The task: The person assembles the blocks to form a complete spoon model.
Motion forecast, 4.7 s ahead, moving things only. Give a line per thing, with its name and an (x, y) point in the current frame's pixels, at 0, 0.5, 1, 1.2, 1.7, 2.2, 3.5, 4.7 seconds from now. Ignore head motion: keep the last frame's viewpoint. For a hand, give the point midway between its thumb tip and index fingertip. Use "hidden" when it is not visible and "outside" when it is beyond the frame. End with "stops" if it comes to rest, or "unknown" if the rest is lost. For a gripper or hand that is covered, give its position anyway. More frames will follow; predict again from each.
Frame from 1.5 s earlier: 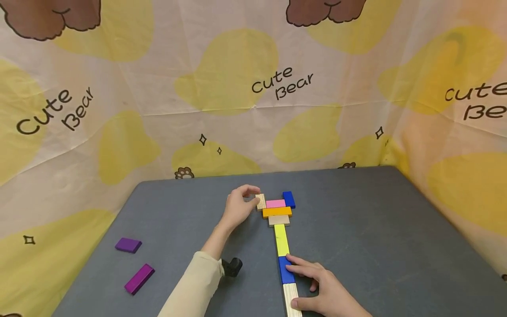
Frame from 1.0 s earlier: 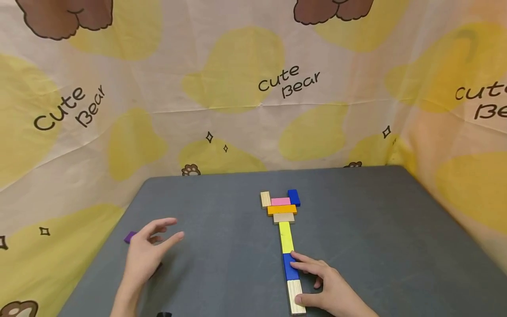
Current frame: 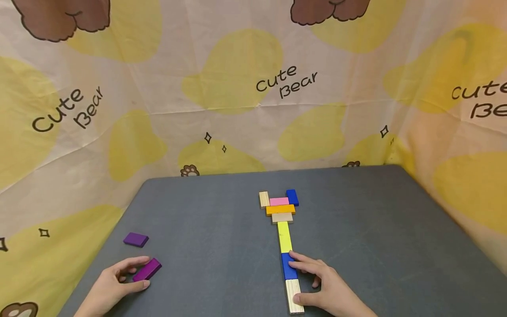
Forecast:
magenta rectangular block: (147, 270) (146, 269) (154, 257) (167, 247) (218, 219) (260, 194) (274, 192) (278, 193)
left hand: (146, 270) (146, 269) (153, 257) (164, 249) (216, 222) (258, 196) (270, 190) (273, 192)

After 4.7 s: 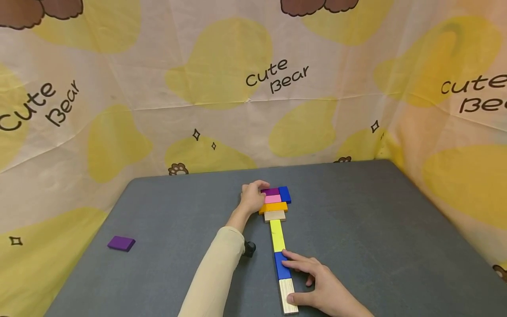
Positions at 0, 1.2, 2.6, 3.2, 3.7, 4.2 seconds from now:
left hand: (264, 190) (213, 200) (118, 239) (117, 243) stops

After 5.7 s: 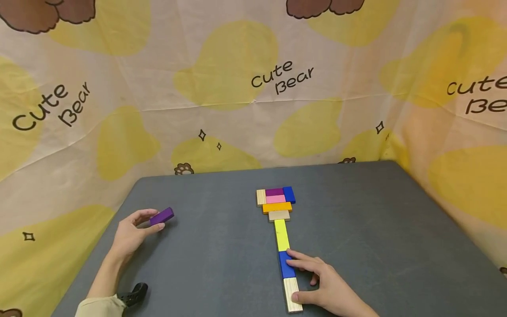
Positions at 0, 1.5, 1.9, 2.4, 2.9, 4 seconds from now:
violet rectangular block: (162, 217) (255, 188) (262, 189) (270, 183) stops
left hand: (157, 219) (252, 189) (259, 191) (266, 184) stops

